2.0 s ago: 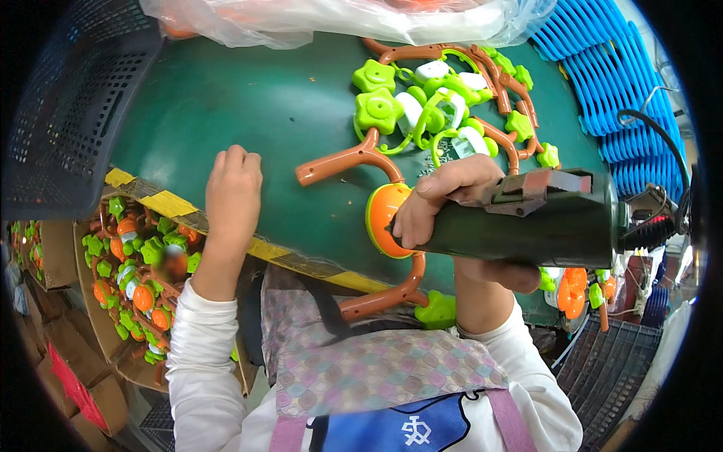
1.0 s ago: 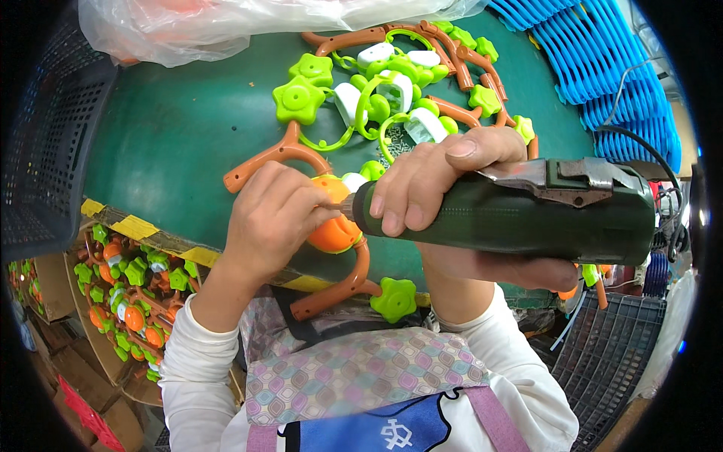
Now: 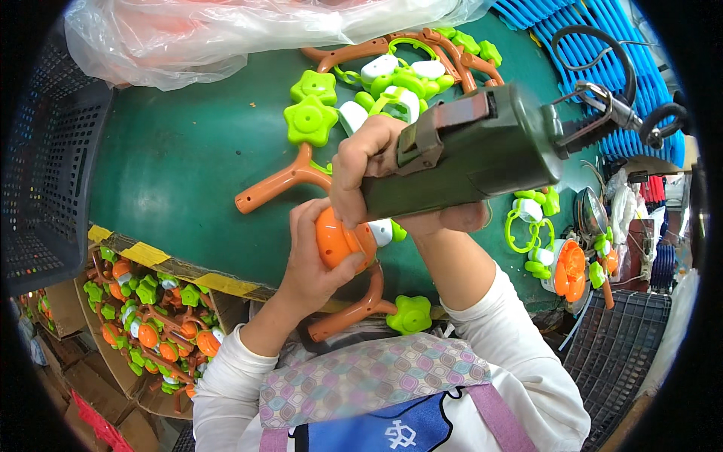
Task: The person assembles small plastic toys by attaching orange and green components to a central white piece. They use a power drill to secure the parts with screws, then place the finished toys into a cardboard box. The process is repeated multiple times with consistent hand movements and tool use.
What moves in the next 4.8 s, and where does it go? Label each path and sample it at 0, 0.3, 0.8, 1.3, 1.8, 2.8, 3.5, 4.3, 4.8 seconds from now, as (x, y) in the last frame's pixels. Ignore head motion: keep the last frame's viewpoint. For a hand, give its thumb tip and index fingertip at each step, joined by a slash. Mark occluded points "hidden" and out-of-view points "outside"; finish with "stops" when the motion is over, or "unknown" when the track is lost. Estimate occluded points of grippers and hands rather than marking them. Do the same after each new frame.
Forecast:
dark green electric screwdriver: (463, 158) (505, 219) (555, 227) stops
assembled orange toy with two branches: (343, 240) (345, 237) (193, 261) hidden hidden hidden hidden hidden hidden
green ring with white face piece: (432, 143) (432, 143) (432, 143) (432, 142) (385, 208) (369, 248) (354, 257) (347, 252) (340, 249)
brown branch with green star: hidden hidden hidden hidden hidden (519, 80) (488, 72) (495, 110) (539, 109)
left hand: (358, 259)/(330, 202) (366, 262)/(330, 204) (200, 282)/(142, 250) (117, 321)/(109, 319) (352, 233)/(380, 225) (327, 179)/(329, 151) (463, 70)/(471, 60) (493, 134)/(493, 126) (522, 90)/(509, 107)
right hand: (511, 235)/(334, 179) (563, 288)/(439, 137) (585, 230)/(572, 208) (401, 182)/(410, 164) (426, 268)/(420, 259) (377, 315)/(379, 305) (360, 315)/(353, 307) (349, 314)/(348, 303) (340, 312)/(342, 301)

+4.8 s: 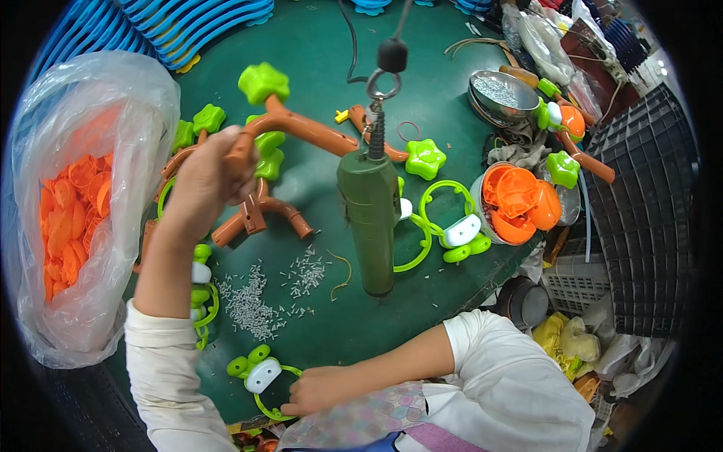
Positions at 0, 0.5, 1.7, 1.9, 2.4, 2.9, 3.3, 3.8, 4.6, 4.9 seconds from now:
green ring with white face piece: (263, 376) (256, 379) (272, 369) (273, 373) (270, 366) (264, 360) (265, 361) (250, 376) stops
brown branch with green star: (148, 240) (148, 240) (148, 240) (154, 251) (195, 412) (240, 414) (244, 420) (239, 413) stops
brown branch with green star: (378, 141) (378, 141) (378, 141) (378, 141) (378, 141) (378, 141) (378, 141) (378, 141) (326, 376) (302, 367)
brown branch with green star: (275, 118) (235, 176) stops
left hand: (235, 134)/(247, 164) (368, 167)/(399, 151) (156, 259)/(150, 263) (156, 268)/(150, 265) (202, 420)/(184, 392) (253, 413)/(244, 404) (263, 418)/(258, 405) (287, 406)/(281, 396) (289, 408)/(279, 401) (295, 409)/(286, 399)
right hand: (301, 413)/(294, 406) (292, 409)/(282, 406) (314, 407)/(310, 401) (315, 408)/(310, 404) (311, 406)/(301, 402) (303, 403)/(288, 400) (311, 403)/(296, 400) (278, 393)/(259, 376) (327, 366)/(296, 380) (309, 346)/(271, 355)

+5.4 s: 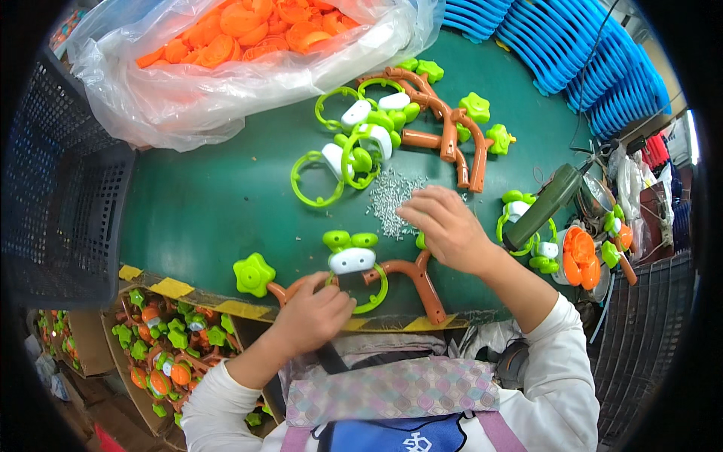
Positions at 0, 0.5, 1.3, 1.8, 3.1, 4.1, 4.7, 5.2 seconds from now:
green ring with white face piece: (351, 262) (355, 274) (358, 251) (351, 256) (339, 235) (327, 257) (330, 265) (340, 272)
brown branch with green star: (282, 295) (292, 305) (276, 283) (282, 290) (242, 273) (255, 280) (257, 286) (267, 287)
brown branch with green star: (418, 270) (418, 270) (418, 270) (418, 270) (390, 312) (395, 288) (394, 291) (397, 300)
orange half shell: hidden hidden (342, 282) (366, 347) (332, 305) (321, 288) (325, 294) (335, 301)
left hand: (340, 315)/(349, 303) (349, 327)/(359, 313) (334, 279)/(333, 244) (335, 315)/(338, 303) (326, 302)/(298, 268) (315, 296)/(312, 265) (318, 297)/(315, 269) (327, 305)/(322, 274)
right hand: (422, 232)/(401, 209) (316, 36)/(310, 24) (359, 287)/(339, 234) (403, 361)/(400, 353) (280, 287)/(279, 264) (433, 142)/(438, 130) (331, 64)/(330, 56) (294, 41)/(306, 35)

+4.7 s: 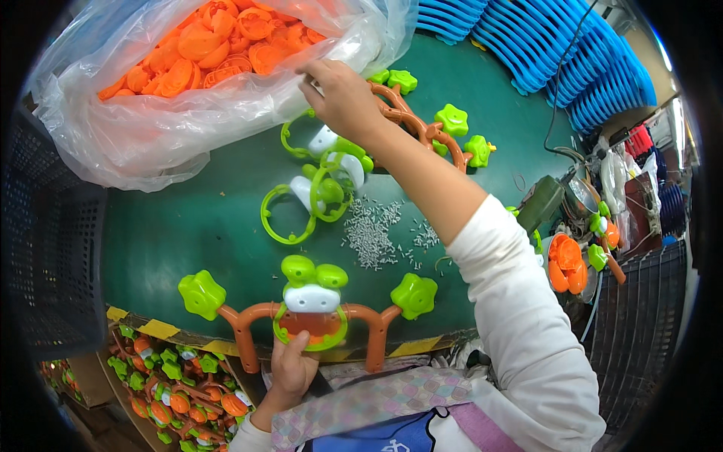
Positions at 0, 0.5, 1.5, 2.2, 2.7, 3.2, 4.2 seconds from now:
green ring with white face piece: (312, 301) (322, 306) (293, 289) (331, 305) (355, 311) (348, 293) (358, 286)
brown branch with green star: (242, 322) (251, 321) (227, 330) (229, 282) (270, 270) (267, 265) (278, 255)
brown branch with green star: (378, 322) (383, 331) (365, 331) (359, 352) (362, 361) (364, 359) (370, 354)
orange half shell: hidden (274, 50) (311, 320) (307, 316) (325, 318) (321, 310) (329, 304)
left hand: (303, 331)/(297, 301) (313, 338)/(306, 305) (304, 336)/(285, 294) (297, 326)/(296, 276) (323, 310)/(317, 281) (315, 309)/(310, 282) (323, 301)/(318, 272)
right hand: (301, 84)/(300, 75) (264, 56)/(277, 48) (343, 337)/(298, 310) (269, 293)/(268, 252) (342, 332)/(300, 290) (417, 264)/(418, 257) (370, 332)/(361, 324)

